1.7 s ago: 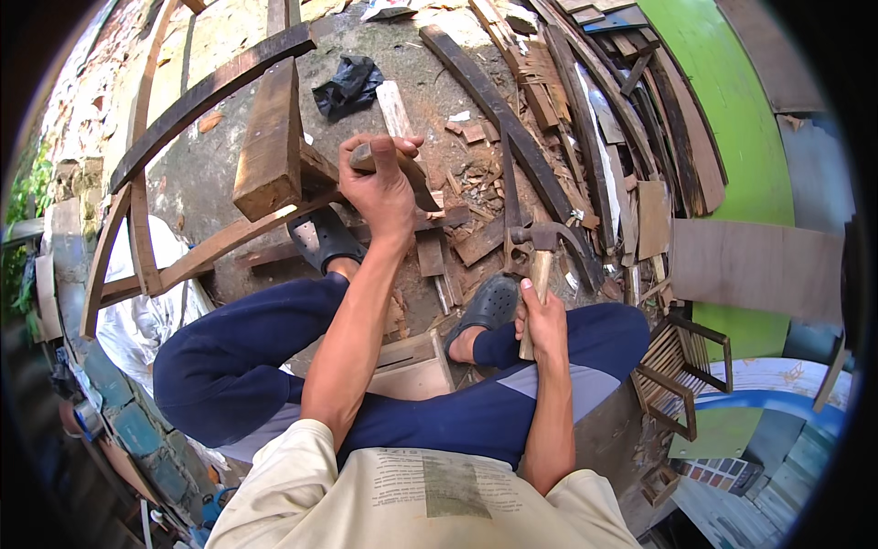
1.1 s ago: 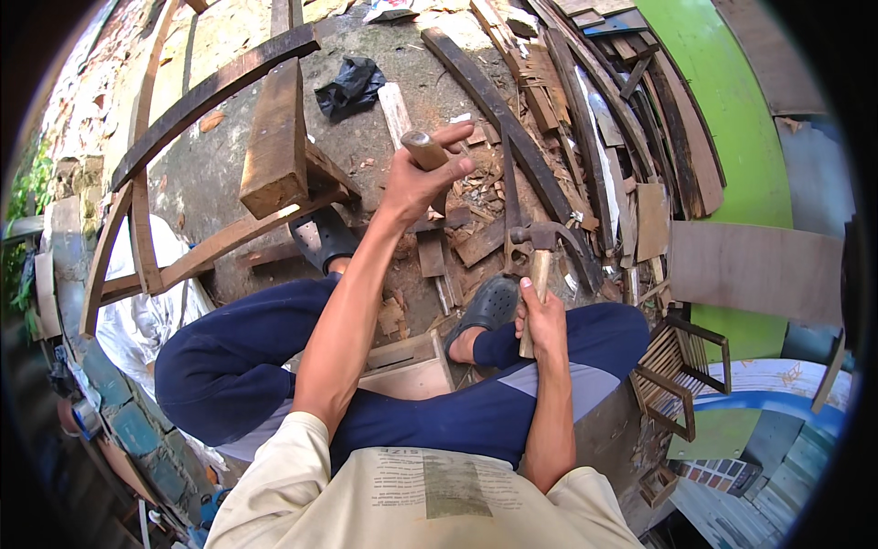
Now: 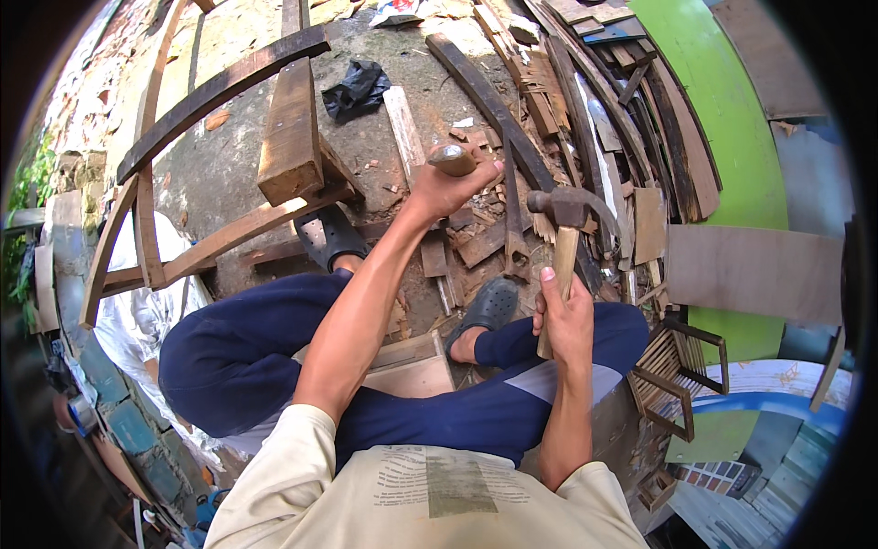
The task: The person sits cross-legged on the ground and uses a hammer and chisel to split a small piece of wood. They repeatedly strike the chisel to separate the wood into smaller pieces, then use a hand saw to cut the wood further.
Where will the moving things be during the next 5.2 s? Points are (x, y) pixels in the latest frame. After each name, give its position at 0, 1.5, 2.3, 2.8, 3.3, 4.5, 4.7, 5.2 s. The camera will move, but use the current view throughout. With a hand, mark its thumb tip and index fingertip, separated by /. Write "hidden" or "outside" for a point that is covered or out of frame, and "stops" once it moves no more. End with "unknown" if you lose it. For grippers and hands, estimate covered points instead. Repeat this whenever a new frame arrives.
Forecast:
claw hammer with wooden handle: (565, 250) (590, 199) (528, 217) (576, 182) (618, 183) (526, 196) (629, 172) (515, 206)
long chisel blade with wooden handle: (451, 167) (467, 182) (467, 183) (466, 186) (464, 181) stops
left hand: (502, 164)/(482, 180) (510, 191)/(493, 196) (506, 193)/(490, 198) (507, 197)/(490, 201) (506, 190)/(489, 196) (504, 180)/(490, 187) stops
right hand: (546, 265)/(542, 288) (544, 242)/(562, 240) (533, 239)/(552, 244) (551, 247)/(569, 253) (562, 237)/(580, 227) (523, 246)/(542, 239) (575, 222)/(594, 216) (510, 245)/(533, 235)

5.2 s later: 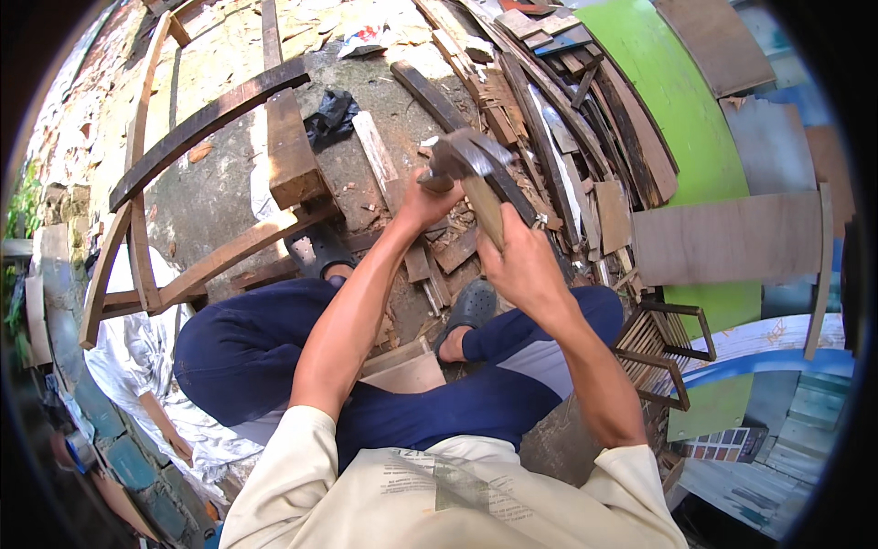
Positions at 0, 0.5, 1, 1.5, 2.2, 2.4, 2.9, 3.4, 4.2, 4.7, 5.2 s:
claw hammer with wooden handle: (481, 196) (517, 175) (561, 158) (489, 193) (477, 197) (551, 136) (475, 189) (480, 183) (530, 233) (504, 228) (524, 238)
long chisel blade with wooden handle: (432, 185) (433, 185) (432, 185) (430, 187) (425, 185) (425, 184) (427, 186) (426, 188) (421, 188) (418, 203) (465, 238)
left hand: (469, 181)/(460, 189) (469, 186)/(457, 193) (470, 186)/(455, 190) (468, 187)/(453, 194) (467, 186)/(452, 193) (465, 184)/(447, 193) (462, 183)/(450, 191) (461, 187)/(448, 191) (455, 205)/(463, 194) (450, 196)/(436, 209) (490, 222)/(483, 233)
right hand: (481, 228)/(499, 219) (501, 217)/(518, 215) (514, 199)/(530, 196) (488, 228)/(506, 223) (477, 229)/(494, 225) (516, 204)/(530, 198) (480, 217)/(496, 210) (478, 217)/(493, 209) (513, 267)/(517, 275) (490, 265)/(494, 276) (499, 261)/(500, 272)

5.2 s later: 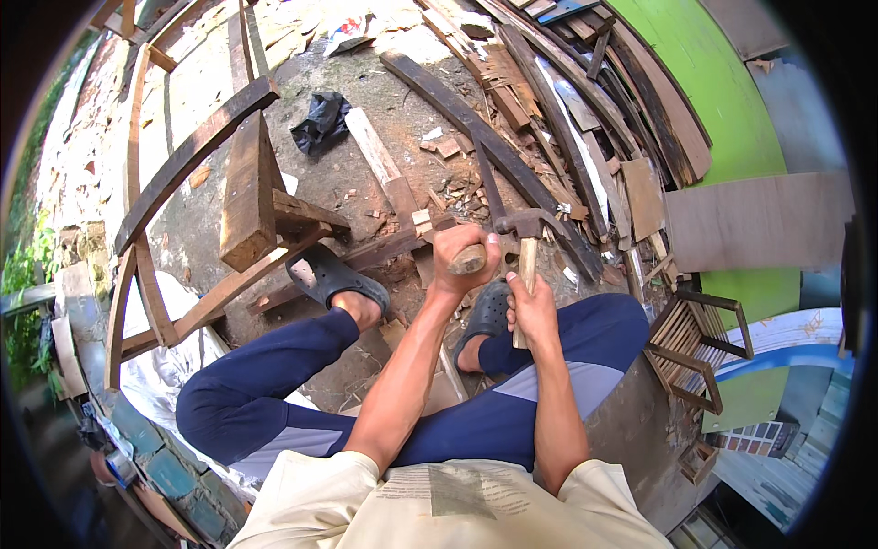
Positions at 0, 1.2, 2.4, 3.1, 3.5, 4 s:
claw hammer with wooden handle: (528, 258) (520, 260) (462, 281) stops
long chisel blade with wooden handle: (464, 257) (447, 242) (487, 287) (474, 305) (447, 312) (458, 318)
dark notched wooden beam: (368, 254) (368, 254) (359, 262) (367, 275) stops
left hand: (491, 236)/(484, 249) (476, 251)/(467, 225) (390, 266)/(368, 238) (393, 285)/(366, 256) stops
right hand: (510, 273)/(512, 284) (494, 257)/(493, 273) (484, 283)/(493, 281) (483, 312)/(480, 317) (445, 326)/(448, 333) (450, 334)/(452, 334)

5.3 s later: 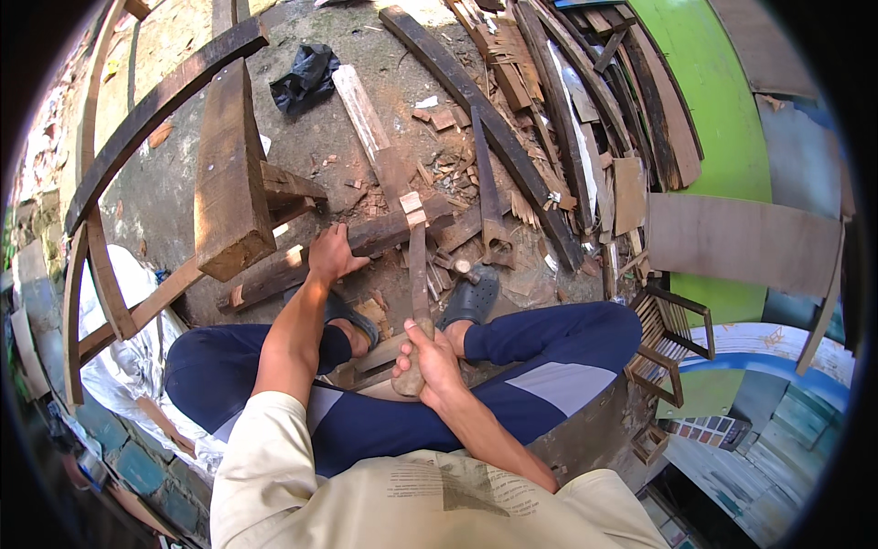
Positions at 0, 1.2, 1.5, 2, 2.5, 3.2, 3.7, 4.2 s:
long chisel blade with wooden handle: (420, 313) (540, 309) (537, 303) (534, 300) (530, 297) (524, 294) (500, 321) (500, 339)
dark notched wooden beam: (346, 247) (351, 244) (348, 248) (351, 242) (349, 246) (340, 235) (348, 244) (349, 289)
small square wood chip: (410, 202) (410, 202) (416, 210) (357, 170) (343, 147) stops
left hand: (365, 260)/(343, 229) (385, 242)/(358, 214) (419, 224)/(415, 190) (387, 182)/(349, 171) (374, 253)/(356, 230) (353, 243)/(351, 221) (357, 273)/(346, 231) (398, 283)/(386, 224)
right hand: (449, 311)/(445, 313) (532, 335)/(530, 333) (527, 329)/(526, 328) unknown

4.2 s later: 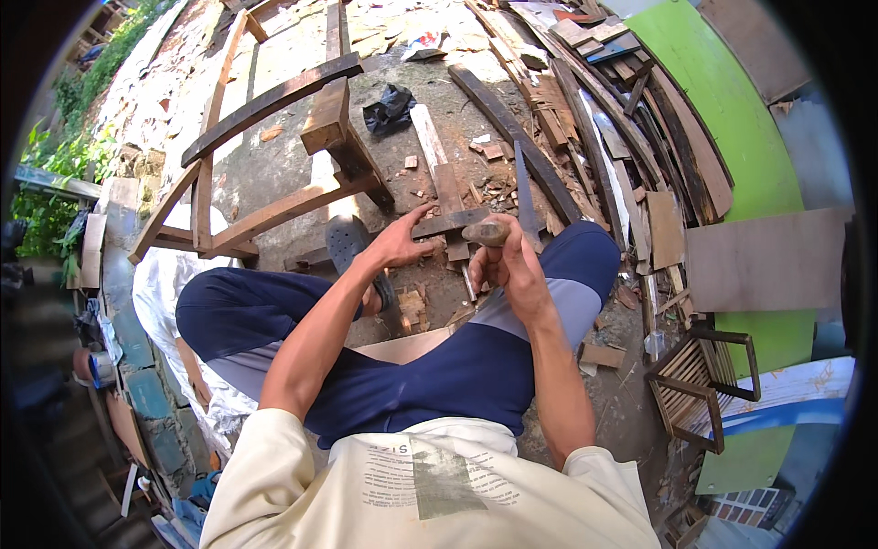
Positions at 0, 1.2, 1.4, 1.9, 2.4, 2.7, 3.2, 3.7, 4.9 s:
claw hammer with wooden handle: hidden (490, 257) (490, 257) (486, 258) (486, 257) (485, 258) (486, 263) (560, 211) (541, 200)
long chisel blade with wooden handle: (486, 239) (463, 185) (463, 184) (462, 184) (461, 185) (462, 185) (467, 192) (473, 185) (478, 186)
dark notched wooden beam: (391, 237) (409, 224) stops
left hand: (432, 248)/(431, 205) (492, 197)/(501, 189) (491, 196)/(501, 186) (486, 195)/(500, 184) (484, 196)/(498, 184) (484, 196)/(498, 185) (487, 204)/(495, 196) (501, 199)/(505, 194) (513, 194)/(506, 194)
right hand: (519, 227)/(479, 230) (499, 231)/(493, 247) (496, 234)/(487, 252) (495, 234)/(483, 253) (494, 234)/(482, 255) (494, 234)/(481, 254) (482, 243)/(480, 253) (541, 244)/(552, 223) (516, 219)/(531, 198)

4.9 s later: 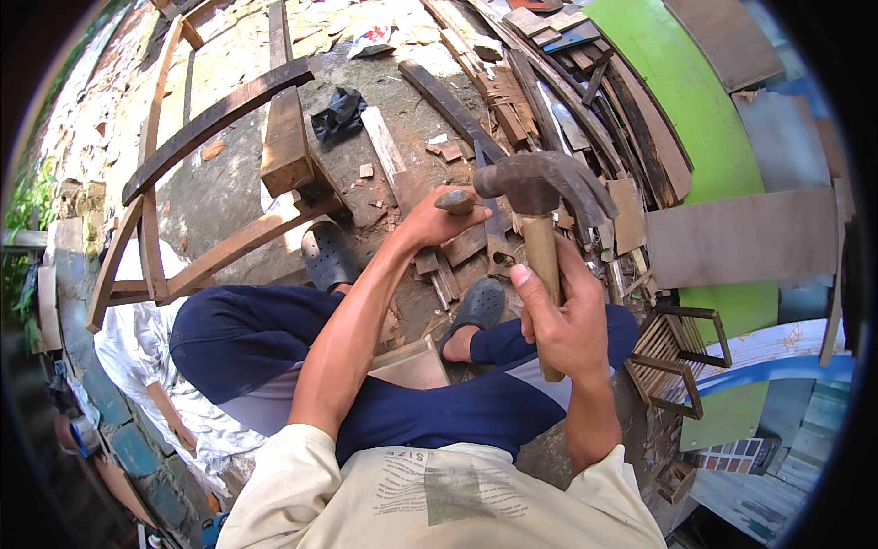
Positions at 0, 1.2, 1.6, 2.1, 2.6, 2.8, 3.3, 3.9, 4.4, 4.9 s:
claw hammer with wooden handle: (539, 236) (547, 240) (568, 231) (611, 241) (515, 251) (542, 248) (501, 262) (501, 269) (491, 274) (539, 276)
long chisel blade with wooden handle: (454, 205) (459, 213) (457, 213) (459, 212) (463, 217) (458, 218) (445, 221) (446, 226) (440, 238) (421, 192)
left hand: (493, 213)/(482, 210) (493, 223)/(483, 219) (491, 221)/(476, 219) (491, 222)/(476, 221) (494, 225)/(479, 221) (488, 225)/(475, 221) (479, 226)/(465, 225) (475, 234)/(473, 225) (469, 242)/(471, 233) (445, 161)/(436, 180)
right hand: (523, 267)/(531, 237) (527, 271)/(533, 255) (540, 261)/(544, 265) (537, 255)/(542, 248) (502, 266)/(510, 274) (505, 270)/(509, 267) (490, 286)/(497, 288) (488, 284)/(494, 280) (478, 290)/(485, 282) (522, 276)/(521, 291)

